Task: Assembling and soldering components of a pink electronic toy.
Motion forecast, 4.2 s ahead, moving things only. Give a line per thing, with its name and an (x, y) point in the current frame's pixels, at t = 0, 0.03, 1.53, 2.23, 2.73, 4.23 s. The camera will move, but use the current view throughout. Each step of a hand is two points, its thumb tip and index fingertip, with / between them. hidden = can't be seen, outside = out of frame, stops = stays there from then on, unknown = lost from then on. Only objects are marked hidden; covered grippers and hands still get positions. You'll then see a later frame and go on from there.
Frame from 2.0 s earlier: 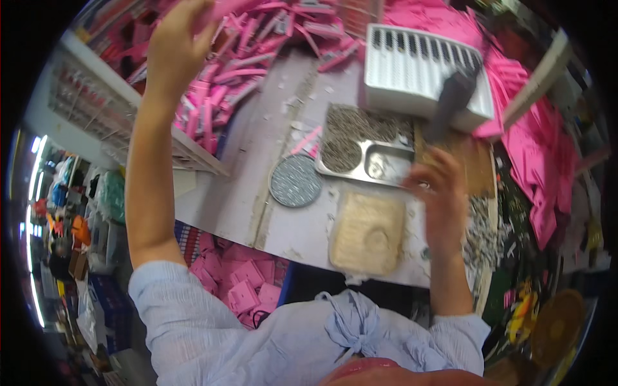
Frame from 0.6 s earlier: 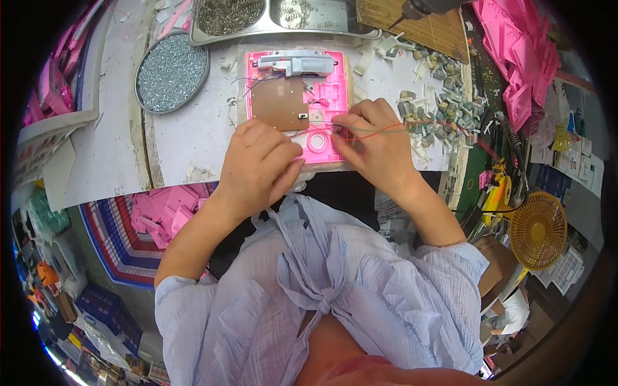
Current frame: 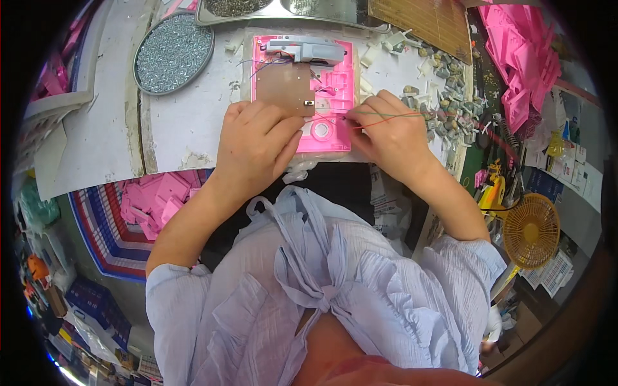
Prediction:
left hand: (293, 135)/(299, 123) (294, 136)/(300, 124) (313, 162)/(315, 154) (316, 161)/(318, 152) (311, 159)/(313, 150) (298, 172)/(307, 160)
right hand: (354, 128)/(359, 122) (353, 134)/(356, 126) (327, 91)/(330, 79) (328, 81)/(336, 76) (345, 97)/(326, 84) (319, 167)/(309, 127)

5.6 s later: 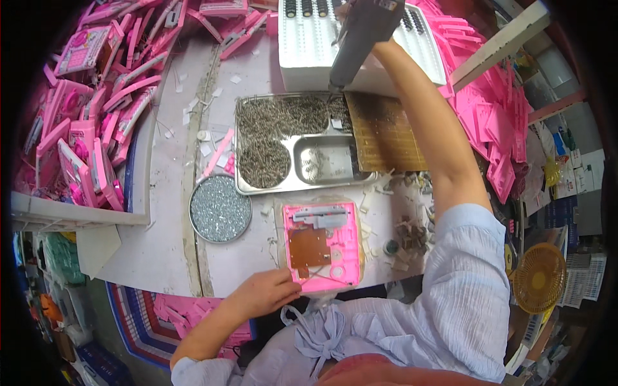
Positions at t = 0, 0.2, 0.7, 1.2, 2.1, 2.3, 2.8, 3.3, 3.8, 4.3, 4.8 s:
white plastic lever piece: hidden hidden hidden hidden hidden hidden (406, 213) (402, 198) (370, 193) (328, 188) (328, 157)
left hand: (298, 297)/(296, 290) (300, 299)/(299, 292) (302, 294)/(300, 287) (295, 295)/(295, 287) (296, 294)/(295, 287) (296, 295)/(295, 287) (315, 169)/(314, 165) (327, 162)/(326, 153) (333, 178)/(329, 168) (321, 186)/(313, 197) (322, 146)/(319, 170)
right hand: (349, 18)/(349, 18) (332, 13)/(331, 11) outside (354, 269)/(351, 263) (345, 274)/(338, 267) (360, 249)/(349, 241) (391, 218)/(396, 205) (386, 207)/(389, 199) (358, 189)/(362, 194) (333, 190)/(337, 191) (332, 169)/(339, 163)

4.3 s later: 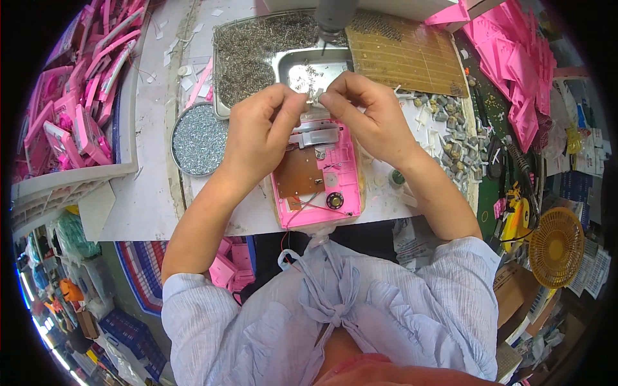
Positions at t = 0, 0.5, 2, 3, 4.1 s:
white plastic lever piece: (315, 99) (317, 69) (361, 189) (380, 199) (358, 183)
left hand: (304, 97)/(297, 111) (309, 58)/(308, 85) (314, 190)/(307, 193) (346, 176)/(336, 182) (318, 168)/(316, 166)
right hand: (320, 101)/(327, 105) (322, 82)/(329, 74) (358, 197)/(358, 172) (386, 210)/(368, 192) (370, 191)/(366, 174)

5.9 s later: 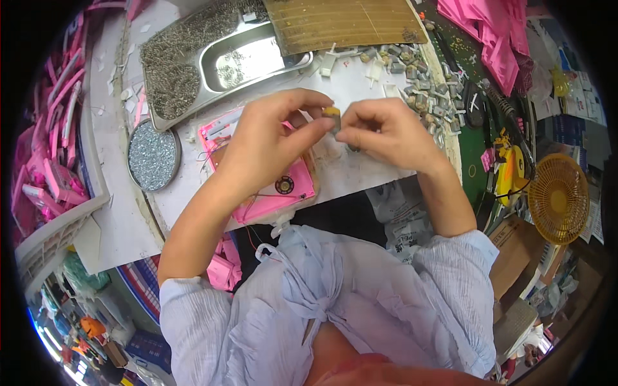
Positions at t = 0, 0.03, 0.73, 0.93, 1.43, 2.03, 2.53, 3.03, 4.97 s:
pink toy casing with circuit board: (263, 169) (263, 169) (263, 169) (263, 169) (263, 169) (263, 169) (263, 169) (263, 169) (259, 157)
small grey and yellow solenoid: (332, 120) (333, 120) (376, 125) (389, 124) (363, 136) (367, 138) (311, 177) (306, 186) (283, 133)
left hand: (323, 128)/(320, 103) (326, 129)/(325, 104) (311, 31)/(317, 27) (312, 34)/(309, 30) (288, 120)/(295, 110) (286, 201)/(288, 194) (296, 200)/(285, 177) (295, 203)/(286, 189) (272, 183)/(272, 170)
right hand: (340, 133)/(345, 131) (341, 136)/(345, 134) (374, 145)/(370, 108) (388, 140)/(387, 107) (371, 146)/(361, 127) (373, 148)/(364, 127) (313, 195)/(300, 161) (307, 203)/(297, 172) (288, 141)/(285, 122)

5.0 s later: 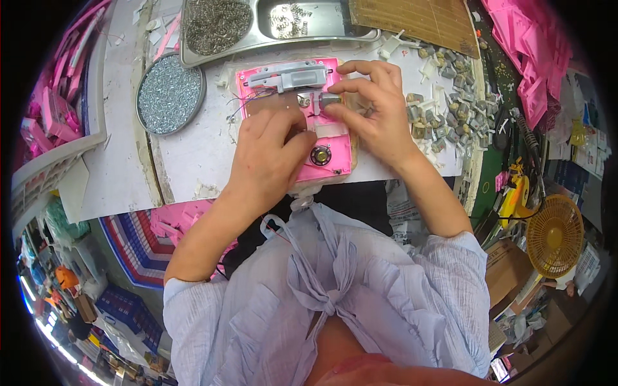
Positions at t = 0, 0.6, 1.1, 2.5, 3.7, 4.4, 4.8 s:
left hand: (304, 151)/(310, 137) (268, 129)/(265, 124) (255, 125)/(253, 115) (244, 96)/(234, 91) (242, 89)/(240, 81) (246, 82)/(253, 82) (241, 95)/(236, 86)
right hand: (332, 110)/(335, 90) (340, 105)/(343, 91) (285, 110)/(276, 99) (307, 94)/(308, 87) (271, 110)/(265, 102) (275, 116)/(266, 105) (320, 98)/(318, 86)

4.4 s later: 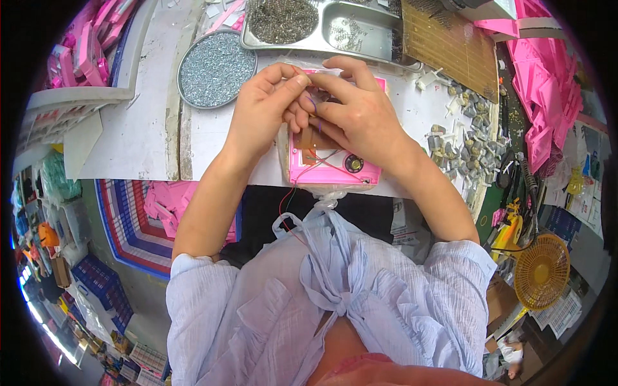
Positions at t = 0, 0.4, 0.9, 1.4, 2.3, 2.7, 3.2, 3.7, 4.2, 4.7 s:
left hand: (303, 79)/(307, 81) (296, 90)/(294, 80) (342, 109)/(340, 103) (339, 109)/(334, 99) (322, 116)/(325, 105) (354, 104)/(353, 96) (361, 109)/(361, 102) (354, 104)/(353, 103) (357, 121)/(354, 115) (361, 126)/(359, 119)
right hand: (321, 118)/(315, 105) (364, 112)/(368, 101) (355, 115)/(367, 106) (364, 111)/(373, 103) (344, 110)/(355, 102) (337, 160)/(339, 147) (376, 112)/(376, 97) (367, 110)/(374, 104) (498, 174)/(502, 171) (534, 205)/(532, 197)

